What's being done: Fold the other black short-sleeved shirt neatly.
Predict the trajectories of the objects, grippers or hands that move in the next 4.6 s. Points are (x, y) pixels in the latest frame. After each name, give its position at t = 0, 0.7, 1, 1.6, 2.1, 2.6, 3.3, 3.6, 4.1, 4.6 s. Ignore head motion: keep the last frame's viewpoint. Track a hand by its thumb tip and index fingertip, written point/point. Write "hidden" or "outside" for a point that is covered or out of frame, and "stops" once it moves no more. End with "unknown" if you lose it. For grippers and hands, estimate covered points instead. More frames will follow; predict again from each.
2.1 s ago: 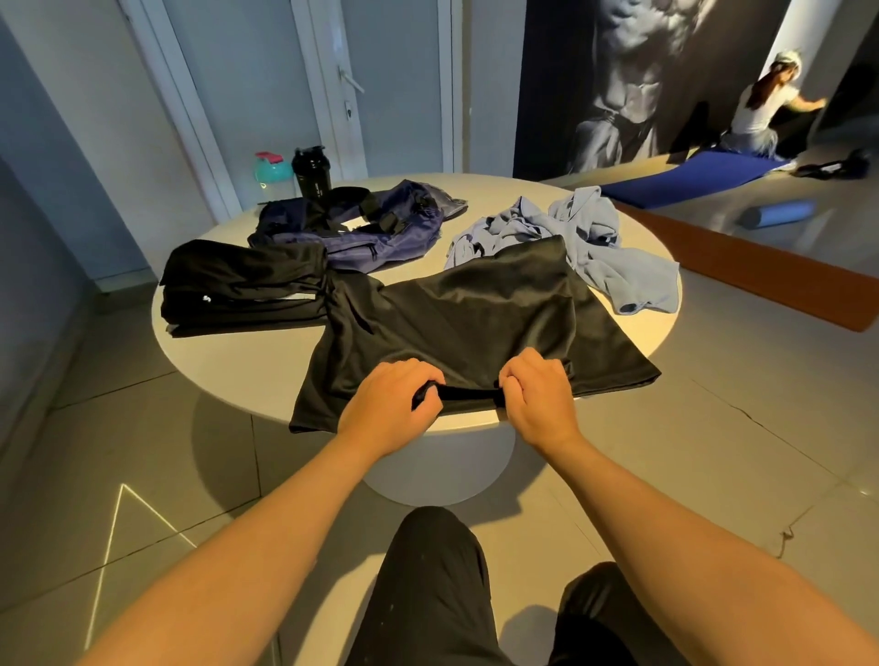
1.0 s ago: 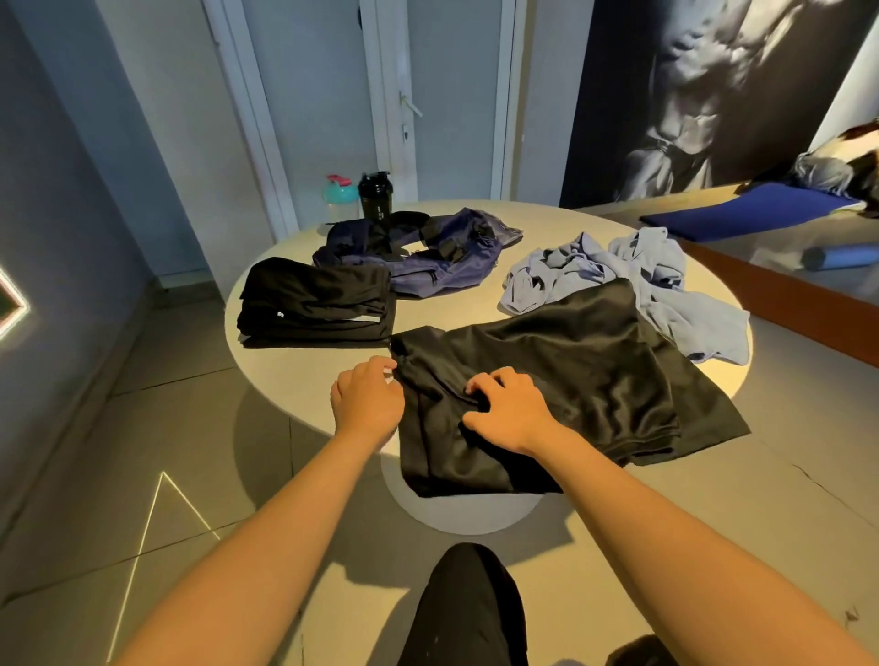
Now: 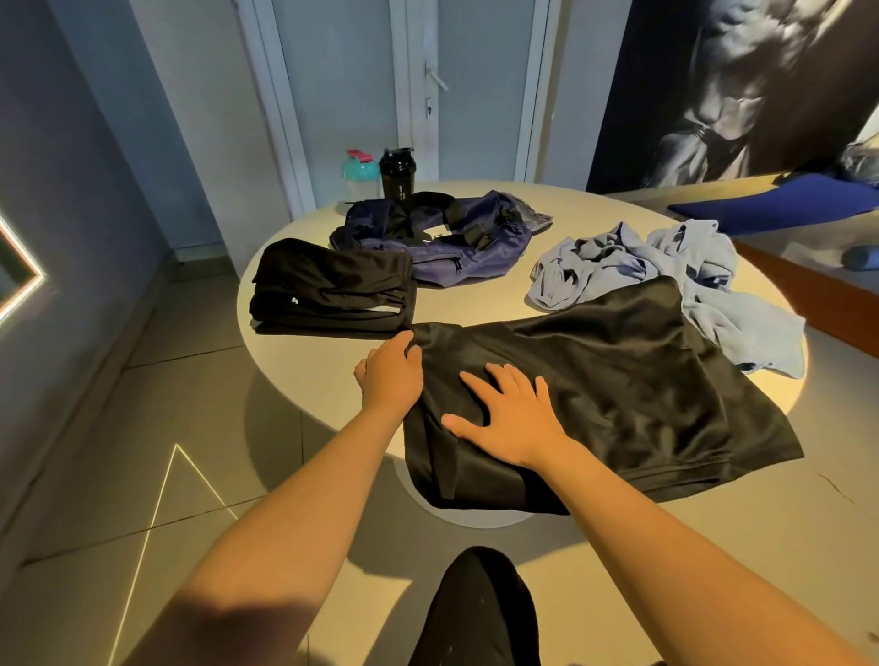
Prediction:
black short-sleeved shirt: (584, 398) (590, 402) (593, 402) (617, 405) (659, 391) (588, 404) (516, 393) (521, 395) (546, 403) (543, 369)
left hand: (410, 343)/(408, 331) (453, 372)/(458, 364) (434, 379)/(429, 363) (477, 376)/(486, 342) (556, 352)/(563, 332) (472, 368)/(487, 338) (497, 385)/(485, 370) (501, 344)/(504, 349) (552, 360)/(563, 354) (612, 451)/(592, 403)
right hand: (447, 412)/(465, 371) (469, 418)/(487, 381) (463, 444)/(483, 392) (518, 405)/(518, 374) (654, 410)/(648, 372) (544, 399)/(544, 361) (550, 414)/(555, 387) (552, 419)/(555, 389) (620, 393)/(605, 361) (632, 391)/(621, 400)

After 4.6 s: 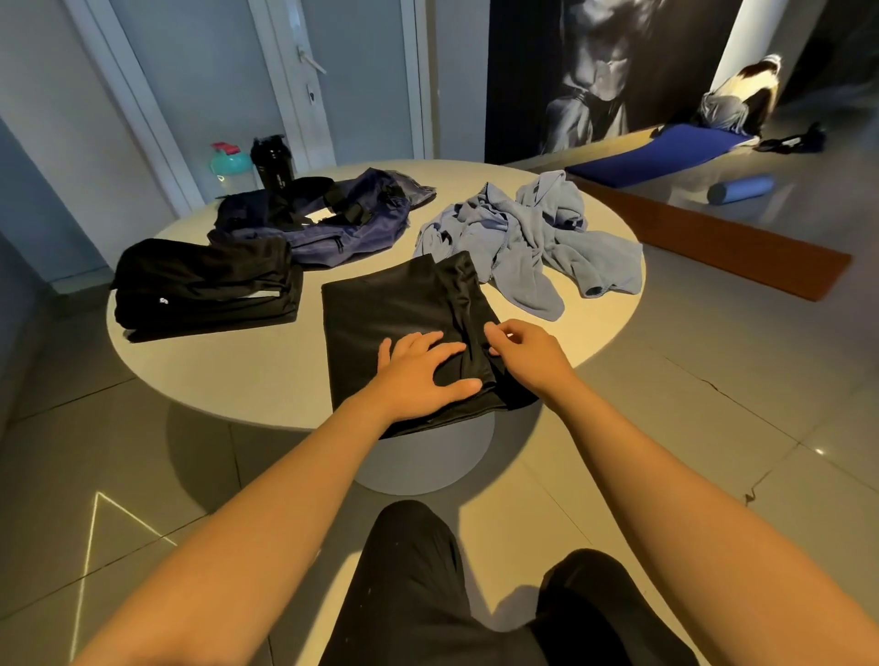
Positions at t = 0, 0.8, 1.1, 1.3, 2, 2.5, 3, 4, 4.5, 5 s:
black short-sleeved shirt: (412, 323) (426, 335) (413, 325) (417, 328) (428, 362) (429, 360) (439, 365) (390, 360) (393, 371) (395, 359)
left hand: (476, 380)/(464, 346) (503, 386)/(502, 371) (473, 378)/(478, 347) (499, 385)/(499, 368) (385, 326)/(375, 306) (363, 305)/(373, 279) (403, 303)/(387, 285) (386, 310)/(384, 297) (394, 309)/(390, 284) (384, 303)/(381, 292)
right hand: (487, 326)/(485, 337) (524, 367)/(508, 358) (506, 350)/(509, 375) (499, 367)/(498, 366) (465, 330)/(463, 311) (479, 289)/(474, 263) (481, 296)/(484, 288) (396, 306)/(400, 283) (413, 297)/(431, 276) (417, 317)/(415, 311)

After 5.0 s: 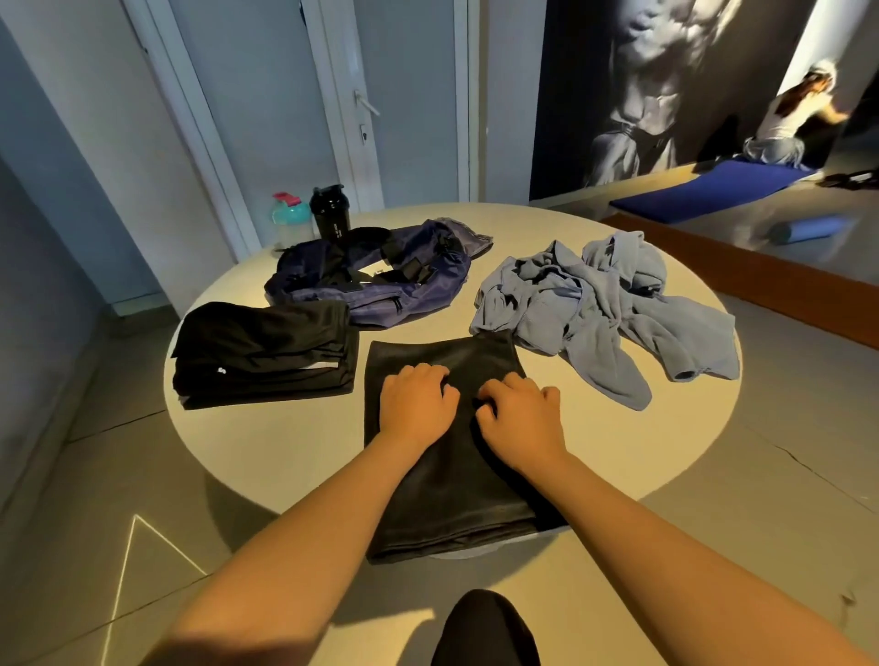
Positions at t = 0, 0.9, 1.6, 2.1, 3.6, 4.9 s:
black short-sleeved shirt: (460, 446) (461, 446) (466, 462) (460, 430) (459, 396) (463, 389)
left hand: (450, 381)/(445, 365) (443, 480)/(445, 485) (431, 524)/(442, 491) (418, 402)/(409, 382) (406, 385)/(394, 353) (404, 390)/(422, 381)
right hand: (488, 402)/(484, 392) (492, 507)/(484, 499) (546, 526)/(532, 493) (526, 397)/(533, 393) (531, 394)/(526, 357) (533, 398)/(526, 391)

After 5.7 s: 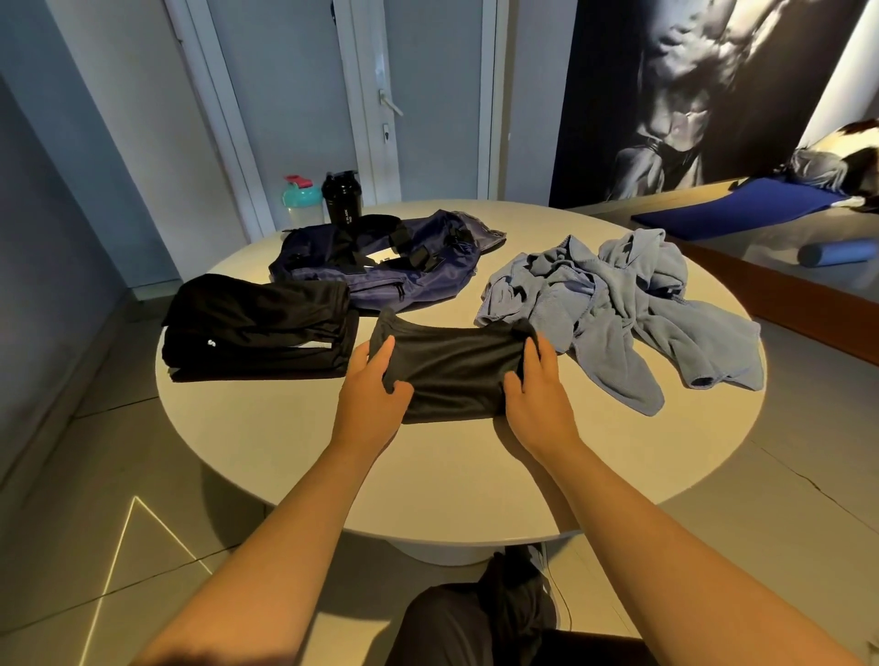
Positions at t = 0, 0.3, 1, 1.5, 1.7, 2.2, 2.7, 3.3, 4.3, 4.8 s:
black short-sleeved shirt: (453, 368) (450, 367) (446, 372) (454, 369) (463, 384) (437, 426) (382, 413) (379, 366) (418, 380) (376, 339)
left hand: (397, 381)/(387, 336) (394, 378)/(381, 333) (383, 381)/(372, 349) (441, 396)/(436, 371) (455, 409)/(443, 392) (389, 449)/(396, 421) (372, 496)/(377, 438) (332, 325)/(340, 331) (403, 360)/(399, 357) (365, 309)/(375, 329)
right hand: (512, 369)/(524, 335) (511, 368)/(507, 350) (514, 377)/(515, 356) (514, 380)/(522, 365) (504, 397)/(514, 380) (459, 438)/(452, 405) (416, 418)/(400, 410) (429, 353)/(421, 379) (440, 361)/(448, 348) (398, 294)/(390, 265)

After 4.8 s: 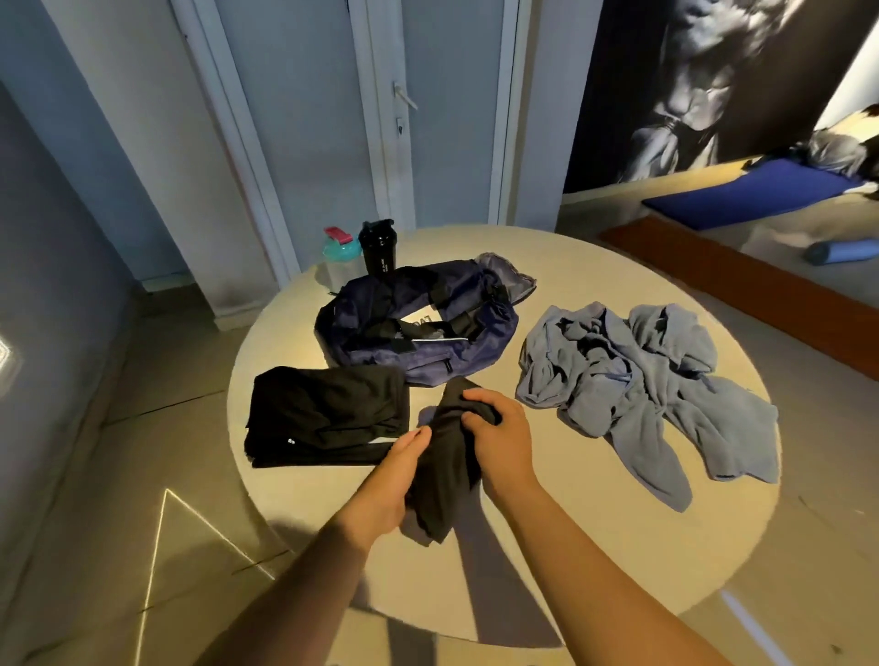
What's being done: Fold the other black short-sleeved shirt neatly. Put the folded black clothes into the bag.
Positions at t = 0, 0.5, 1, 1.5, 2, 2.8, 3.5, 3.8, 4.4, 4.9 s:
black short-sleeved shirt: (446, 460) (338, 363) (363, 299) (420, 275) (409, 289) (427, 322) (425, 310) (431, 323) (441, 302) (444, 299)
navy duffel bag: (418, 321) (418, 321) (418, 321) (418, 321) (418, 321) (418, 324) (418, 311) (412, 303) (408, 295) (405, 295)
left hand: (433, 427)/(437, 431) (321, 359)/(333, 364) (350, 286)/(343, 265) (413, 248)/(412, 255) (405, 260)/(412, 269) (394, 327)/(412, 326) (402, 263)/(422, 265) (389, 251)/(403, 251) (393, 258)/(404, 253) (392, 266)/(405, 259)
right hand: (467, 421)/(461, 397) (341, 304)/(372, 262) (365, 279)/(415, 269) (420, 264)/(458, 262) (407, 283)/(445, 276) (431, 321)/(461, 303) (438, 308)/(462, 300) (451, 317)/(480, 331) (418, 291)/(450, 314) (416, 289)/(436, 287)

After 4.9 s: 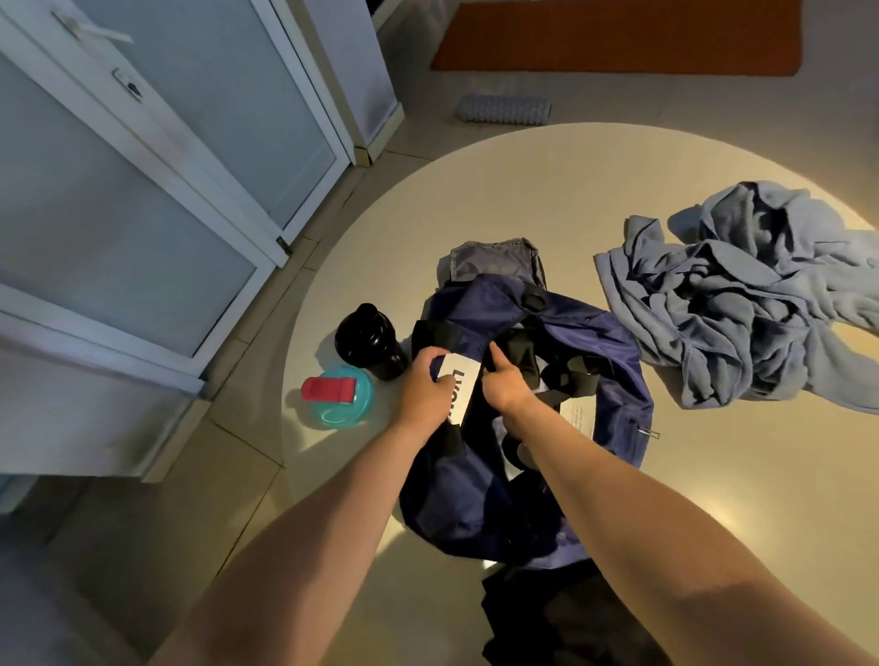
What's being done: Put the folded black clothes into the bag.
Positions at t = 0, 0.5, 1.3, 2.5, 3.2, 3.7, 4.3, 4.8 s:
folded black garment: (563, 618) (563, 618) (600, 617) (596, 510) (518, 451) (492, 481) (481, 457) (491, 463)
navy duffel bag: (522, 419) (519, 429) (521, 469) (521, 469) (521, 425) (512, 430) (509, 432) (500, 434)
left hand: (446, 378)/(449, 355) (469, 414)/(483, 395) (600, 646)/(580, 560) (572, 481)/(576, 474) (443, 444)/(454, 394) (438, 434)/(457, 385) (438, 441)/(446, 390) (447, 455)/(484, 421)
right hand: (484, 374)/(489, 344) (527, 428)/(517, 411) (629, 661)/(676, 652) (649, 557)/(675, 508) (557, 469)/(545, 418) (515, 497)/(472, 465) (491, 454)/(497, 437) (517, 484)/(523, 460)

